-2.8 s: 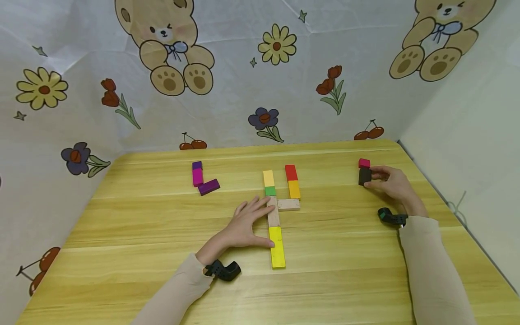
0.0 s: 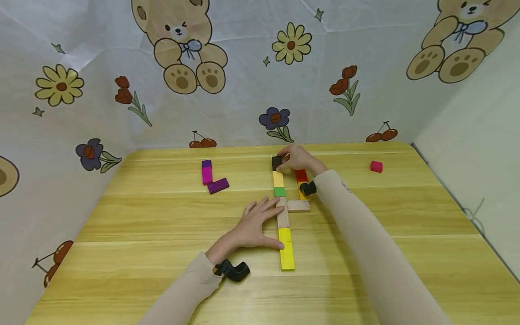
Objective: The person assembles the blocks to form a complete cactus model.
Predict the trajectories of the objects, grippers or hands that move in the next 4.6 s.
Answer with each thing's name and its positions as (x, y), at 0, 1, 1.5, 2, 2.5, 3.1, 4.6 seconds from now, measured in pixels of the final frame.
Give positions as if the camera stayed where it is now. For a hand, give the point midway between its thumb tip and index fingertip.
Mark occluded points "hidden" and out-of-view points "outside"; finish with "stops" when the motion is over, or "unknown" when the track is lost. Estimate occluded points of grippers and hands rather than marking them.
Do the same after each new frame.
small pinkish-red block: (376, 166) (376, 166) (376, 166) (376, 166) (376, 166) (377, 166) (330, 141)
right hand: (280, 163) (281, 163) (283, 160) (336, 150) (381, 156) (384, 164) (336, 140)

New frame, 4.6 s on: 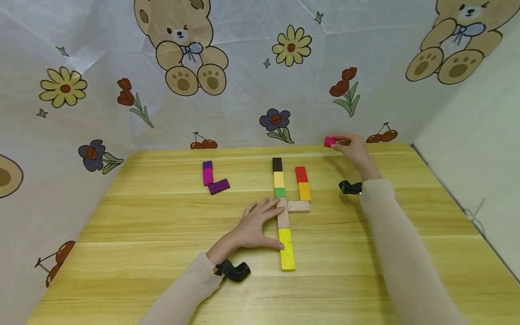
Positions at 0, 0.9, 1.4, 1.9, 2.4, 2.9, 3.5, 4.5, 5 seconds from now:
small pinkish-red block: (330, 142) (278, 147) (276, 152) stops
right hand: (336, 141) (283, 146) (282, 151) (282, 153) (282, 153) (288, 148) (308, 173) (306, 192) (304, 191)

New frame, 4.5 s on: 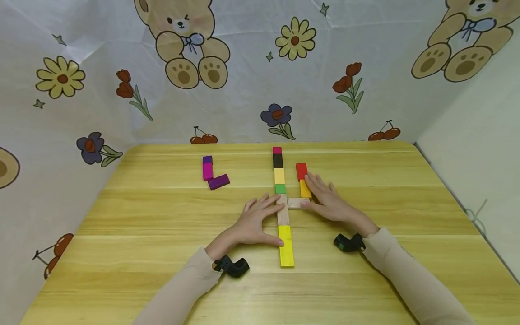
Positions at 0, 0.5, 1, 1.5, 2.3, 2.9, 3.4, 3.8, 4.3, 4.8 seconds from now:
long purple block: (219, 181) (219, 181) (219, 181) (220, 181) (219, 181) (226, 179) (256, 177) (263, 180) stops

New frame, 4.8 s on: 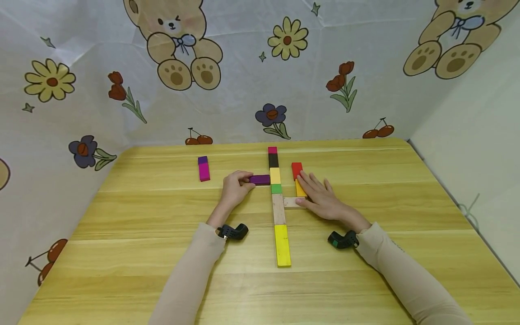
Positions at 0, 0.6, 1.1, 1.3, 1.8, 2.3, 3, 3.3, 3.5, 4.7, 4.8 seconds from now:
magenta rectangular block: (204, 172) (204, 172) (204, 170) (204, 170) (207, 171) (208, 172) (239, 167) (242, 171) (245, 172) (247, 165) (249, 165)
left hand: (257, 179) (248, 171) (207, 167) (207, 171) (207, 172) (206, 172) (238, 167) (243, 171) (244, 172) (247, 164) (249, 165)

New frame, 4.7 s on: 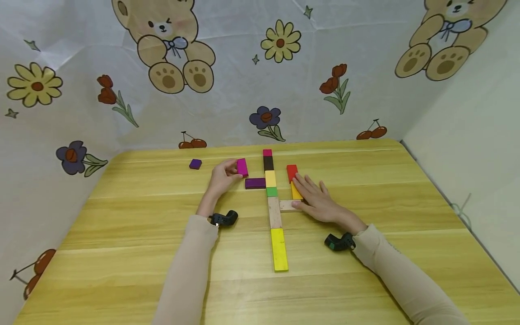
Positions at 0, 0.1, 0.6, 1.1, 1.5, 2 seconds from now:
left hand: (242, 167) (244, 167) (245, 170) (244, 171) (211, 155) unknown

